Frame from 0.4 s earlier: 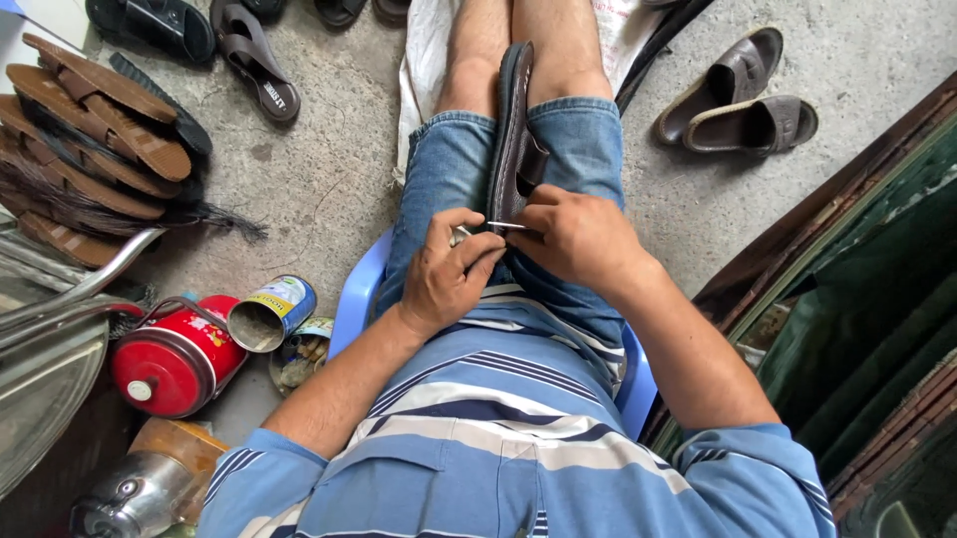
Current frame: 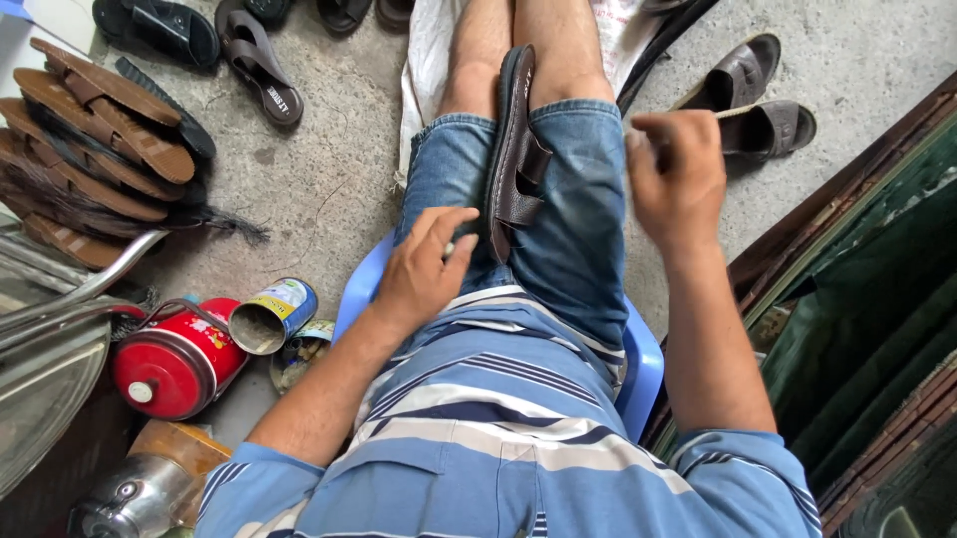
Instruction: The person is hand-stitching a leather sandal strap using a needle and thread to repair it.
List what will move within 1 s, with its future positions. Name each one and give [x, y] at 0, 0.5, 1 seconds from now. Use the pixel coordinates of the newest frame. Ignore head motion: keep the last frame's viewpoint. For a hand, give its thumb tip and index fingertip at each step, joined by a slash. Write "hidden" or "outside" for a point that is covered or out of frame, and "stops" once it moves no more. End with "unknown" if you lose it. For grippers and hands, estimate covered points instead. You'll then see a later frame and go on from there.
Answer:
left hand: [469, 239]/[475, 213] [480, 289]/[490, 230] [493, 245]/[489, 241]
right hand: [639, 135]/[637, 119] [510, 217]/[514, 205] [525, 216]/[522, 210]

